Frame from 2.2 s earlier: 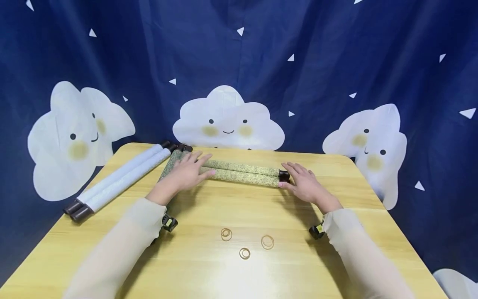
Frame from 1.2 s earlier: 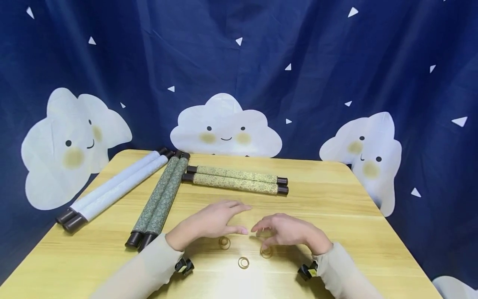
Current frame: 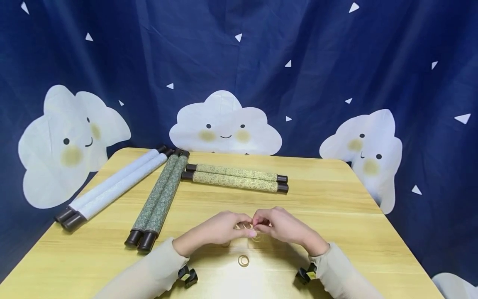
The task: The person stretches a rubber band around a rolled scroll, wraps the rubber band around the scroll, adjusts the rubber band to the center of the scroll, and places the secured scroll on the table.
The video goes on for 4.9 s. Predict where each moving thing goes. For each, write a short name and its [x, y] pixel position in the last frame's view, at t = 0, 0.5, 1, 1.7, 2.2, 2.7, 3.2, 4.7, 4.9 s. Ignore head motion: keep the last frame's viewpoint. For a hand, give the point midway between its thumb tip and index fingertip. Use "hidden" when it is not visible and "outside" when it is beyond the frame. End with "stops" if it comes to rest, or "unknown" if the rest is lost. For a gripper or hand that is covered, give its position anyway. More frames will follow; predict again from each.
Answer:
thin tan rubber band: [255, 233] [244, 217] [245, 217] [247, 214] [249, 209] [251, 206] [250, 206] [266, 180] [279, 184]
left hand: [255, 231] [248, 224] [243, 220] [242, 219] [239, 217] [238, 216] [239, 209] [249, 183] [250, 182]
right hand: [253, 230] [244, 214] [243, 214] [248, 211] [254, 204] [259, 197] [256, 204] [281, 181] [282, 181]

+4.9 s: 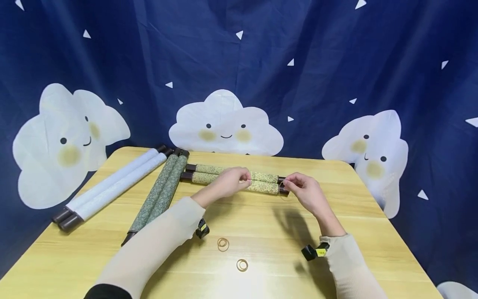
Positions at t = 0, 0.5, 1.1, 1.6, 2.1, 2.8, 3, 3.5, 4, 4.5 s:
gold patterned rolled scroll: [235, 179] [235, 179] [235, 179] [236, 181] [242, 186] [242, 194] [243, 193] [242, 189] [241, 186] [239, 197]
thin tan rubber band: [280, 187] [284, 187] [287, 190] [292, 189] [305, 184] [306, 179] [299, 181] [293, 182] [289, 179] [278, 192]
left hand: [250, 183] [259, 178] [266, 182] [268, 187] [276, 190] [278, 194] [278, 193] [276, 186] [271, 178] [275, 193]
right hand: [283, 183] [286, 183] [288, 184] [293, 182] [309, 175] [308, 169] [301, 173] [297, 176] [290, 194] [276, 186]

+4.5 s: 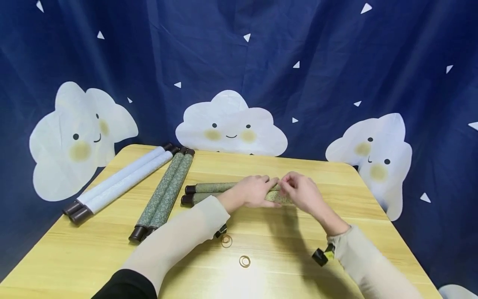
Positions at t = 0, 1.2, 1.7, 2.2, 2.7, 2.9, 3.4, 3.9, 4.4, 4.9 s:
thin tan rubber band: [282, 191] [285, 185] [282, 194] [284, 189] [281, 182] [281, 185] [281, 185] [283, 190] [284, 186] [291, 183]
left hand: [278, 192] [274, 180] [278, 187] [282, 192] [282, 181] [278, 180] [279, 180] [284, 195] [284, 186] [286, 181]
right hand: [280, 185] [277, 204] [277, 215] [277, 199] [276, 196] [280, 206] [272, 213] [268, 205] [278, 205] [305, 208]

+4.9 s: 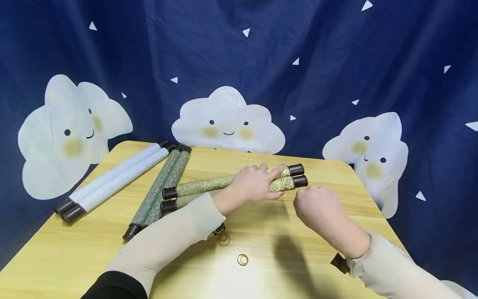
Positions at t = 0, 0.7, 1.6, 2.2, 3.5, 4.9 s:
gold patterned rolled scroll: [235, 188] [228, 184] [231, 185] [236, 191] [237, 197] [237, 205]
thin tan rubber band: [291, 182] [289, 185] [286, 198] [287, 205] [285, 196] [284, 204]
left hand: [284, 179] [280, 190] [277, 200] [275, 205] [276, 197] [283, 205]
right hand: [304, 206] [294, 196] [293, 193] [295, 190] [308, 177] [290, 193]

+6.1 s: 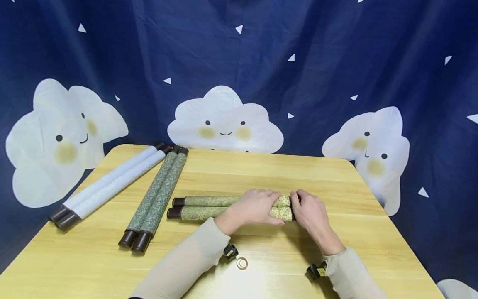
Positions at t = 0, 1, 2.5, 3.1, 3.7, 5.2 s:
thin tan rubber band: [284, 208] [281, 206] [277, 207] [276, 206] stops

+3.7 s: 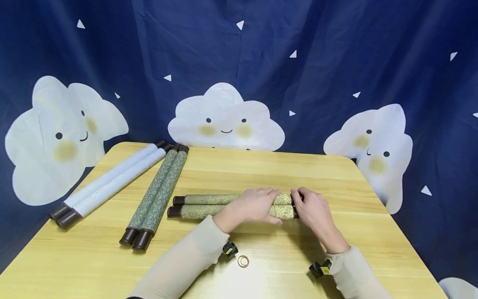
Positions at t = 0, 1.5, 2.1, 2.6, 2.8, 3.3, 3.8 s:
gold patterned rolled scroll: [236, 207] [241, 205] [245, 204] [246, 204] [242, 205] [244, 205] [246, 202]
left hand: [280, 208] [279, 205] [276, 205] [278, 204] [282, 205] [277, 205] [271, 202]

